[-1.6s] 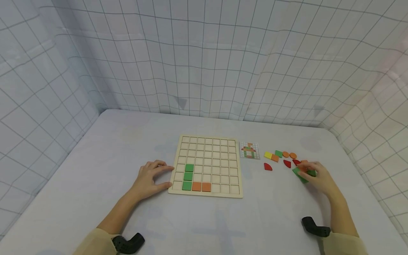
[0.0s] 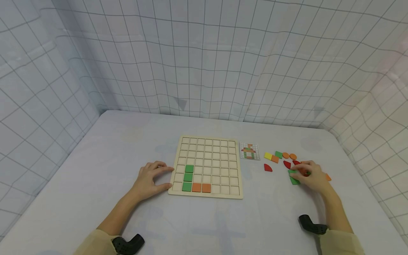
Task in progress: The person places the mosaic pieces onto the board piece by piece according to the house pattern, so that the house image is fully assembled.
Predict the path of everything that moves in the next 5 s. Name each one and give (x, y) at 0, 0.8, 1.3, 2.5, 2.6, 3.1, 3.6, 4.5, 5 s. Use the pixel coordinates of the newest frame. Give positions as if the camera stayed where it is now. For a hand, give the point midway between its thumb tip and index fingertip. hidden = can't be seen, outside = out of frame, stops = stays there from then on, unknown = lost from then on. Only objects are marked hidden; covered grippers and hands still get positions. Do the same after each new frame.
green square tile: (292, 173) (291, 171) (292, 171) (246, 162) (240, 163) (221, 168) (216, 171) stops
right hand: (286, 172) (285, 169) (288, 172) (242, 164) (236, 165) (216, 170) (211, 172) (211, 172) (228, 161)

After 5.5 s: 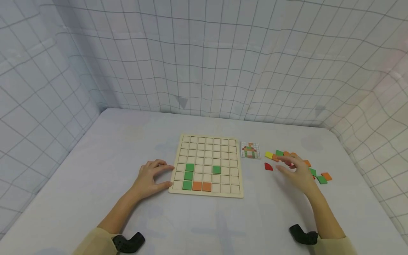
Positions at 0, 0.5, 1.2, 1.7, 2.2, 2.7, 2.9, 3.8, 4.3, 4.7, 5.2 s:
green square tile: (297, 182) (297, 182) (297, 182) (296, 181) (273, 170) (244, 166) (235, 168) (216, 178) stops
right hand: (270, 162) (292, 176) (293, 183) (291, 182) (269, 171) (239, 167) (229, 170) (211, 179) (211, 180) (217, 172) (258, 156)

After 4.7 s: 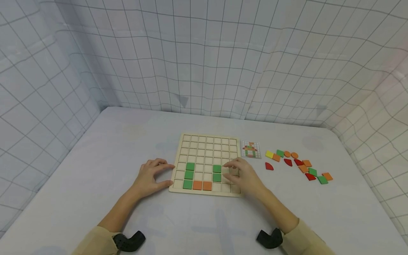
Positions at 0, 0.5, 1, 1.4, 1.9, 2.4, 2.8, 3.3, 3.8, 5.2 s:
green square tile: (312, 171) (312, 171) (312, 171) (312, 171) (312, 171) (312, 171) (313, 171) (305, 160) (275, 156) (219, 184)
right hand: (218, 171) (259, 156) (293, 159) (307, 164) (309, 169) (308, 170) (308, 170) (299, 161) (269, 158) (214, 186)

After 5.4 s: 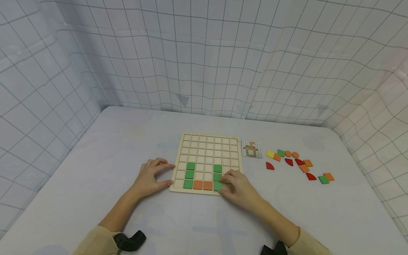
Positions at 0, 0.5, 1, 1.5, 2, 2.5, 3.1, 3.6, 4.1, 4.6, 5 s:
red quarter-circle tile: (289, 162) (289, 162) (289, 162) (289, 162) (289, 162) (289, 162) (286, 161) (285, 162) (285, 159) (265, 149) (238, 147)
right hand: (213, 187) (212, 188) (212, 187) (244, 159) (278, 153) (286, 160) (281, 161) (281, 162) (281, 160) (262, 151) (235, 148)

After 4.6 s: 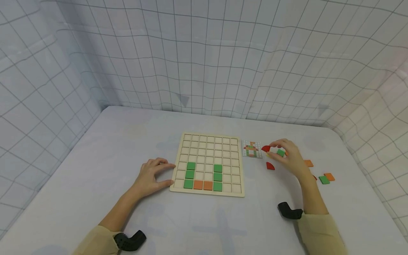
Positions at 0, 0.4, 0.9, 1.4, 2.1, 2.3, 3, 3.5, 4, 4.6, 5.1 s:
red quarter-circle tile: (266, 149) (238, 147) (205, 150) (187, 153) (184, 157) stops
right hand: (263, 151) (235, 148) (201, 150) (184, 153) (180, 157) (180, 157) (181, 154) (208, 141) (244, 141) (267, 150) (265, 155)

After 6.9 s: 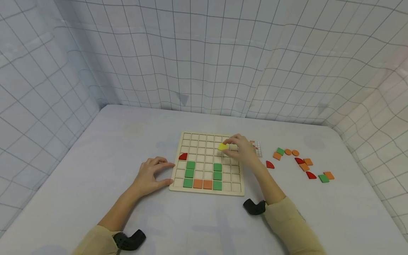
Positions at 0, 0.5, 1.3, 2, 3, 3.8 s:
yellow square tile: (222, 147) (201, 151) (192, 155) stops
right hand: (216, 148) (195, 153) (186, 156) (186, 157) (220, 147) (268, 154)

